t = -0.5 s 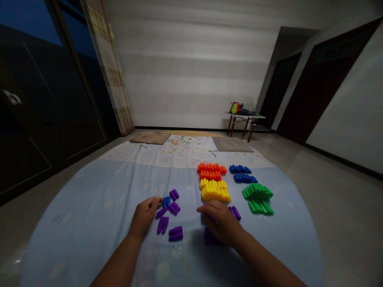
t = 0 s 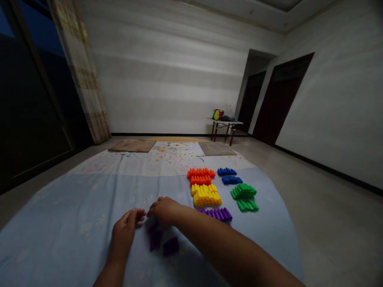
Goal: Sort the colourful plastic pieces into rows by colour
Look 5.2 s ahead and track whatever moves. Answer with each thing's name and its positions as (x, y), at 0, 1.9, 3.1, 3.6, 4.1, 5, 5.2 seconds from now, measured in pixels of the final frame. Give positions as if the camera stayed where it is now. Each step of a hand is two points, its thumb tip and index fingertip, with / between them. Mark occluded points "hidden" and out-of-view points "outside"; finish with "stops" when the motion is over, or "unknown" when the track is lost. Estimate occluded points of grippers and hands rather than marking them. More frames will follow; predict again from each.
wide purple plastic piece: (171, 246) (171, 246) (168, 258) (195, 219) (213, 212) hidden hidden
long double purple plastic piece: (155, 241) (155, 241) (155, 241) (155, 241) (155, 241) (153, 246) (155, 250)
right hand: (158, 220)/(150, 218) (224, 174)/(221, 175) (171, 266)/(165, 256) (199, 231)/(192, 214) (214, 220)/(208, 206) (158, 253)/(148, 244) (155, 249)/(152, 243)

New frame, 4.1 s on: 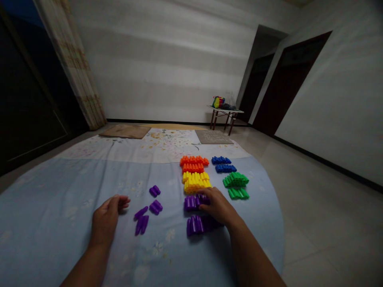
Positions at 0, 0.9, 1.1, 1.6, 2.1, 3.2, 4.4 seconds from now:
long double purple plastic piece: (142, 225) (136, 231) (139, 233) (143, 232) (211, 199) hidden hidden
ridged purple plastic piece: (156, 207) (156, 207) (156, 207) (156, 207) (156, 207) (156, 207) (204, 196)
left hand: (119, 196)/(125, 199) (122, 196)/(128, 200) (123, 197)/(129, 200) (124, 197)/(130, 201) (128, 195)/(132, 200) (126, 196)/(131, 202) (124, 196)/(129, 200)
right hand: (201, 207)/(197, 194) (141, 238)/(131, 230) (139, 234)/(136, 228) (145, 240)/(144, 226) (208, 199)/(210, 190) (153, 214)/(155, 205) (209, 202)/(198, 188)

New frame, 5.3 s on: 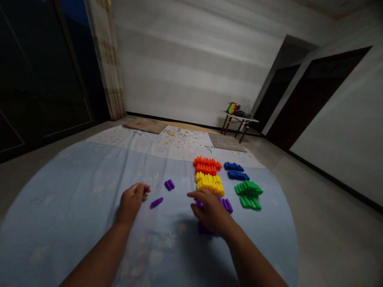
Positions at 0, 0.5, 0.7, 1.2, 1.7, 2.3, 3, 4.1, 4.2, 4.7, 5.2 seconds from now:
single purple plastic piece: (156, 203) (153, 205) (159, 205) (173, 204) (208, 198) hidden hidden hidden hidden hidden hidden
short double purple plastic piece: (169, 185) (169, 185) (169, 185) (169, 185) (169, 185) (169, 185) (168, 185) (168, 199) (178, 194) (211, 198) hidden
right hand: (195, 207)/(187, 197) (152, 214)/(153, 203) (156, 212)/(151, 208) (175, 212)/(169, 196) (214, 204)/(205, 190) (210, 206)/(200, 193) (173, 189)/(169, 184) (169, 208)/(168, 190) (183, 203)/(176, 183) (219, 207)/(209, 189) (235, 190)/(231, 185)

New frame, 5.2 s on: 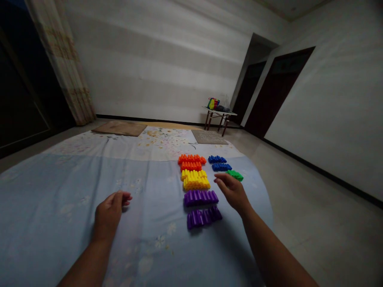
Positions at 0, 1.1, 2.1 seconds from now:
left hand: (123, 193)/(128, 196) (150, 195)/(148, 202) (142, 198)/(143, 202)
right hand: (218, 182)/(214, 178) (217, 217)/(216, 209) (233, 198)/(228, 205)

